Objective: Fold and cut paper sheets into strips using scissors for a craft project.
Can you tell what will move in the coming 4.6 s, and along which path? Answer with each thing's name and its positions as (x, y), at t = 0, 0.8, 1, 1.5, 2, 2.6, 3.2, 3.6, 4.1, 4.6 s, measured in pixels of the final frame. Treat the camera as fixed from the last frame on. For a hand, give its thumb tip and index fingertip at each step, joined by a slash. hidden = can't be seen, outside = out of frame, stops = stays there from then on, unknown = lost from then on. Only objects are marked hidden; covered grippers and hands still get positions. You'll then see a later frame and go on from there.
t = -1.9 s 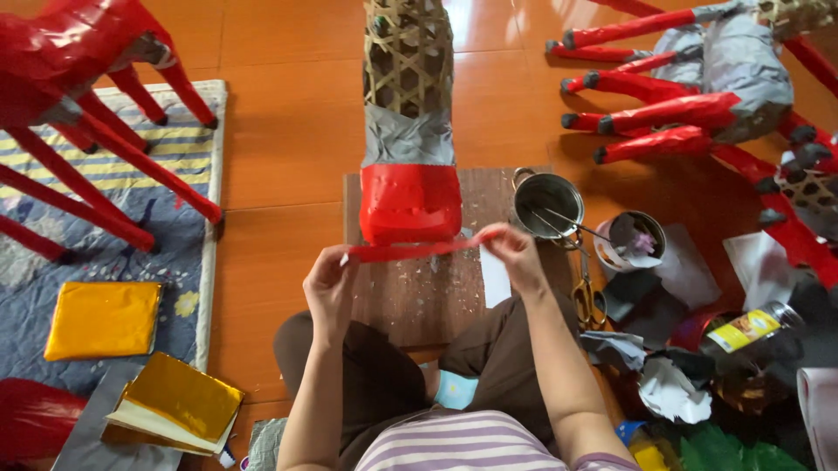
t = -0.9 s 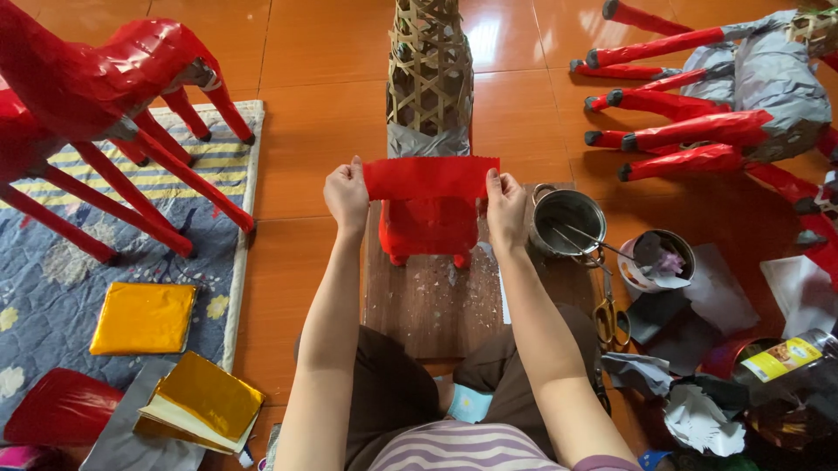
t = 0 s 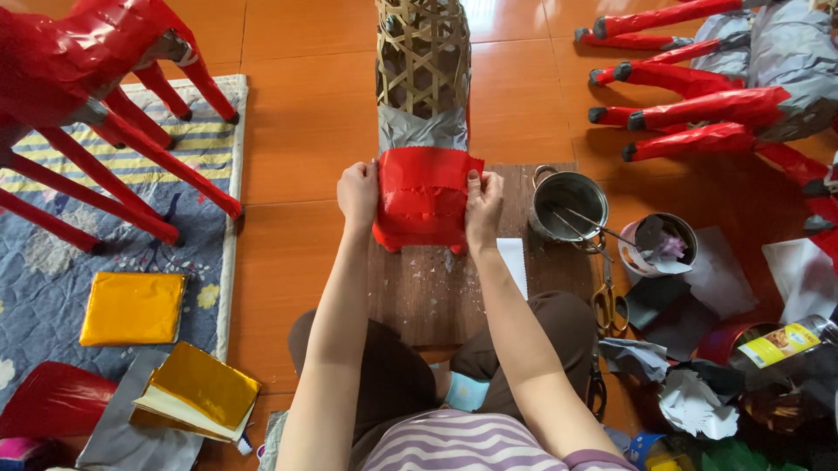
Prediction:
left hand: (374, 160)/(377, 180) (361, 178)/(372, 157) (378, 192)/(381, 166) (381, 190)/(382, 168) (299, 234)/(304, 220) (237, 412)/(229, 413) (238, 375)/(227, 373) (370, 277)/(372, 273) (409, 288)/(408, 279) (406, 287)/(407, 279)
right hand: (469, 169)/(469, 183) (488, 183)/(490, 153) (470, 191)/(463, 164) (470, 195)/(464, 167) (485, 235)/(488, 223) (466, 308)/(465, 297) (457, 307)/(456, 298) (501, 305)/(496, 294) (627, 374)/(630, 366) (593, 385)/(594, 389)

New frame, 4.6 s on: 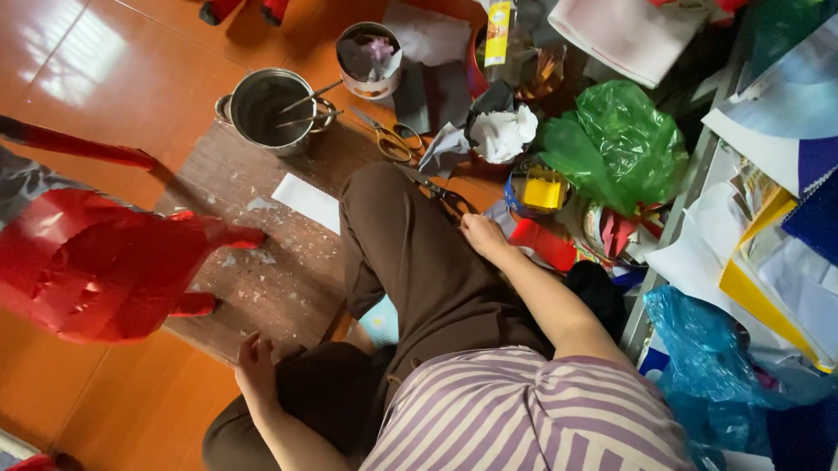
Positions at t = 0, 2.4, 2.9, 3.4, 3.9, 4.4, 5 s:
bamboo horse frame partly covered in red paper: (79, 255) (79, 255) (79, 255) (79, 255) (79, 255) (79, 255) (11, 223)
folded stack of white-backed red paper: (626, 33) outside outside outside (249, 453) (246, 456) (214, 434)
left hand: (264, 343)/(260, 334) (263, 342)/(257, 340) (255, 330)/(249, 321) outside outside (172, 341)/(173, 337) (178, 330)/(162, 334)
right hand: (463, 227)/(467, 227) outside outside (84, 371)/(104, 354) (300, 367)/(297, 366) (315, 350)/(300, 337) (254, 261)/(231, 240)

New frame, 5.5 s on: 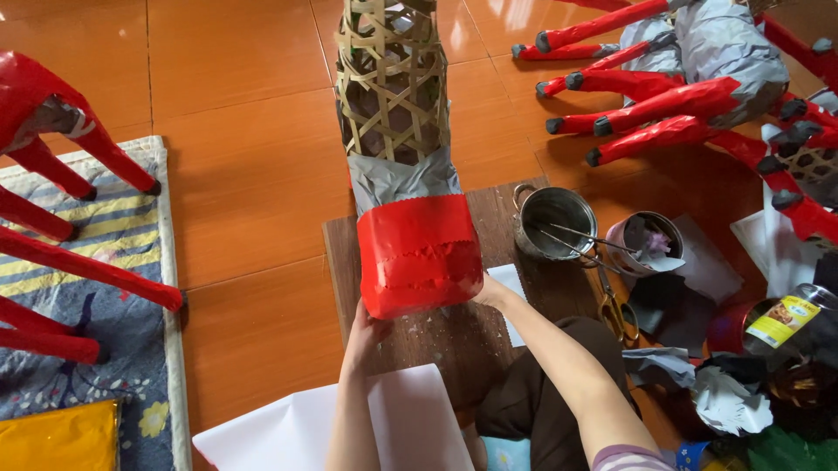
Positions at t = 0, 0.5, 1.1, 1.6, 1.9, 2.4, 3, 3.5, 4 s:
bamboo horse frame partly covered in red paper: (406, 183) (366, 144) (236, 160) (204, 182) (201, 183) (202, 184) (202, 184) (206, 174) (212, 180)
folded stack of white-backed red paper: (334, 425) (334, 425) (334, 425) (334, 425) (334, 425) (334, 425) (361, 460) (350, 438) (350, 438)
left hand: (386, 316)/(369, 291) (370, 301)/(335, 288) (403, 307)/(398, 299) (404, 303)/(401, 306) (397, 321)/(396, 310) (398, 304)/(395, 299) (302, 298)/(290, 288) (241, 241)/(200, 234) (230, 240)/(215, 229)
right hand: (433, 271)/(429, 247) (395, 230)/(399, 206) (297, 245)/(305, 223) (276, 249)/(285, 227) (270, 249)/(279, 225) (347, 273)/(343, 257) (366, 389)/(375, 385) (305, 266)/(305, 242) (265, 246)/(275, 228)

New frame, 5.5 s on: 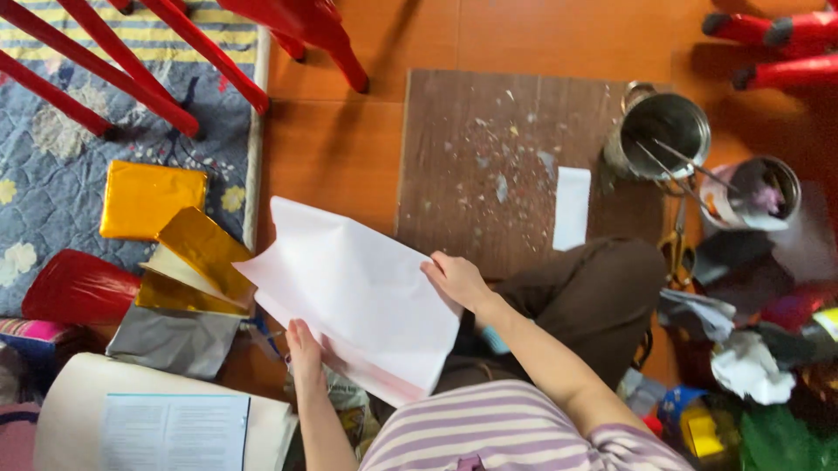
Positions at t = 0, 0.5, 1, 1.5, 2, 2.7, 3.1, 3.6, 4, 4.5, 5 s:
folded stack of white-backed red paper: (360, 298) (399, 241) (417, 222) (420, 206) (422, 221) (405, 212) (410, 213) (410, 216) (410, 219) (410, 220) (407, 226)
left hand: (292, 326)/(299, 324) (376, 271)/(344, 255) (413, 241)/(379, 220) (403, 225)/(372, 207) (391, 226)/(373, 210) (390, 242)/(369, 216) (401, 243)/(379, 217) (399, 251)/(379, 224) (396, 251)/(377, 225) (398, 255)/(379, 229) (398, 262)/(377, 236)
right hand: (426, 266)/(438, 274) (493, 269)/(506, 260) (484, 273)/(490, 276) (448, 316)/(446, 309) (441, 335)/(447, 308) (434, 321)/(450, 291) (470, 305)/(474, 308) (473, 313)/(488, 310) (478, 315)/(470, 285) (473, 320)/(467, 316) (486, 318)/(473, 292)

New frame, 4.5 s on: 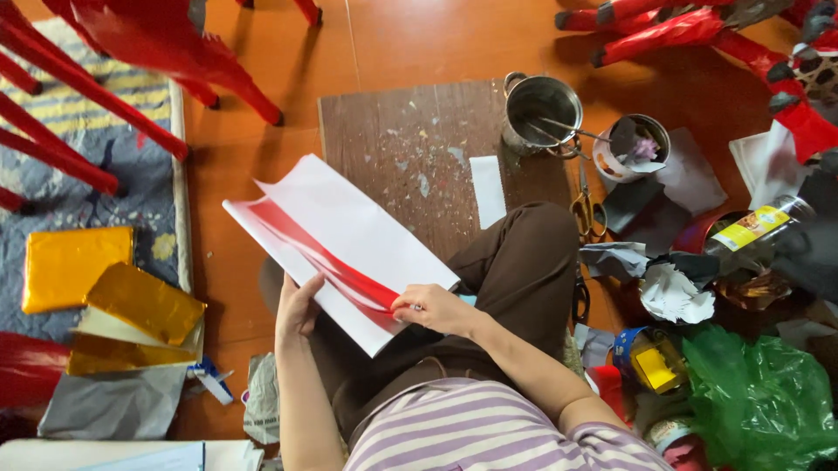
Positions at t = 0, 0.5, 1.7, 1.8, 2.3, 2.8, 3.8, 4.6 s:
left hand: (323, 274)/(303, 256) (324, 281)/(303, 264) (325, 284)/(306, 269) stops
right hand: (396, 313)/(392, 312) (409, 310)/(392, 288) (409, 300)/(404, 299) (407, 302)/(405, 300) (395, 324)/(392, 318) (395, 331)/(393, 327) (393, 332)/(407, 325) (388, 333)/(404, 325)

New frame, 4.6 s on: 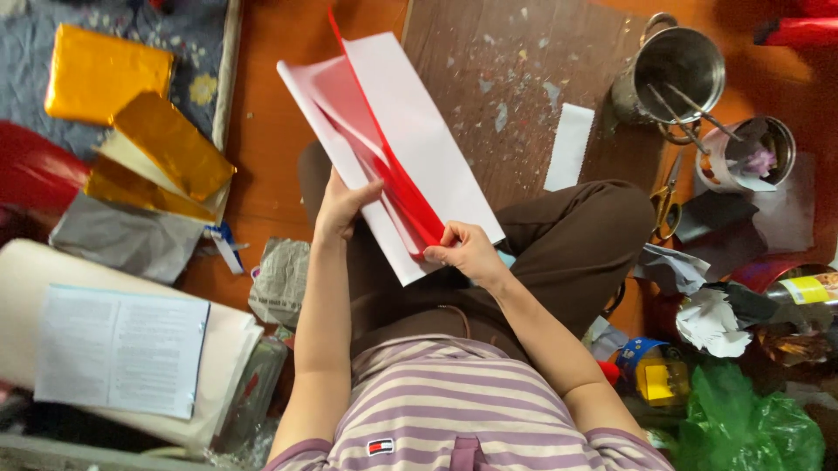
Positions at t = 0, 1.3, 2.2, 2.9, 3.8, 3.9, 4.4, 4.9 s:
folded stack of white-backed red paper: (390, 157) (409, 150) (404, 157) (452, 121) (624, 137) (609, 136) (433, 106) (321, 184)
single red paper sheet with white back: hidden (583, 116) (583, 116) (565, 194) (429, 165) (402, 157) (240, 140) (240, 140)
left hand: (385, 181)/(358, 154) (387, 178)/(360, 142) (359, 180)/(339, 145) (374, 245)/(340, 190) (327, 240)/(334, 199) (347, 250)/(342, 204) (258, 270)/(310, 203) (245, 243)/(230, 207)
right hand: (422, 253)/(440, 250) (499, 171)/(499, 154) (489, 150)/(476, 139) (519, 144)/(540, 80) (698, 195)/(751, 113) (688, 198)/(733, 115) (546, 221)/(548, 142) (399, 212)/(387, 156)

